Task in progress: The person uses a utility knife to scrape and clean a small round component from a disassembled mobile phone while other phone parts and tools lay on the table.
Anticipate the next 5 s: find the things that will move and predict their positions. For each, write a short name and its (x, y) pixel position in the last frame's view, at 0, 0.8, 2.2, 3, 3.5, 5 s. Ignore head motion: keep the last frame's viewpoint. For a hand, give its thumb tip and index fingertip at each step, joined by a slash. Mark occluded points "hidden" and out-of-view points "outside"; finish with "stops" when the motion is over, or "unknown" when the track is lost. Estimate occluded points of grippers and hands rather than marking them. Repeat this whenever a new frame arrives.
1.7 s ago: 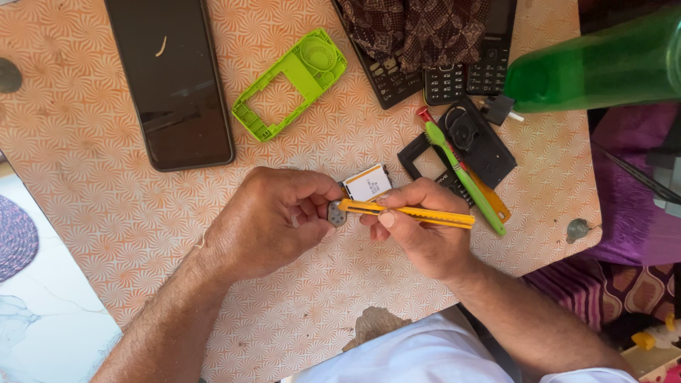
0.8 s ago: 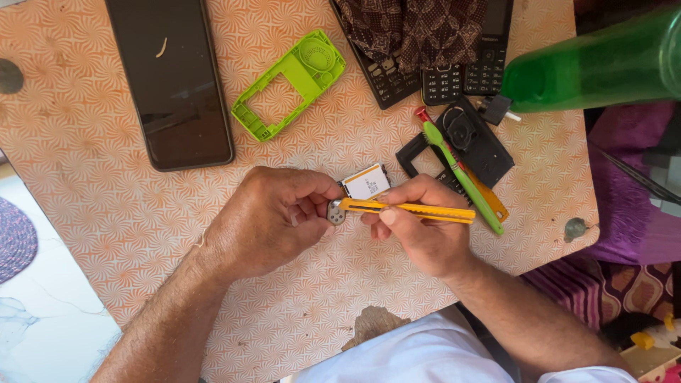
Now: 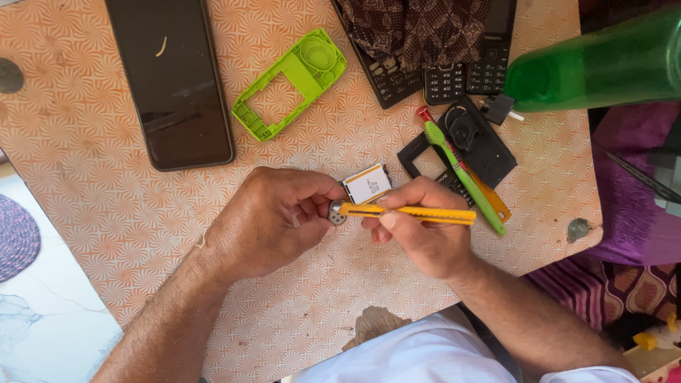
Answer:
right hand: (391, 216)/(389, 206) (389, 216)/(389, 205) (387, 221)/(388, 211) (381, 226)/(383, 214) (393, 216)/(395, 208) (387, 219)/(387, 209)

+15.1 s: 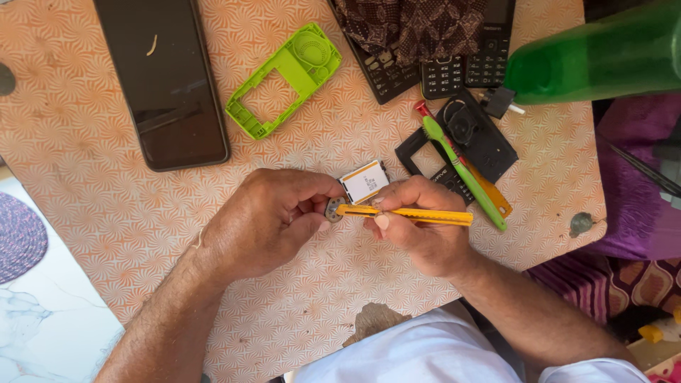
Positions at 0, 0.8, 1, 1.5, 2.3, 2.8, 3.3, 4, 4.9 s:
yellow utility knife: (404, 214) (407, 214) (406, 216) (406, 215) (384, 226) (369, 224) (396, 242) (383, 206) (431, 242)
left hand: (317, 221)/(338, 197) (319, 222)/(339, 198) (322, 223)/(340, 199) (320, 222)/(339, 198) (327, 224)/(337, 206) (326, 223)/(337, 205) (329, 226)/(337, 201) (331, 229)/(332, 211) (321, 203)/(329, 194)
right hand: (386, 220)/(386, 209) (388, 218)/(389, 209) (385, 220)/(387, 211) (387, 220)/(388, 212) (339, 229)/(361, 224) (341, 224)/(353, 231) (367, 255)/(386, 249) (347, 221)/(368, 211) (416, 244)/(402, 224)

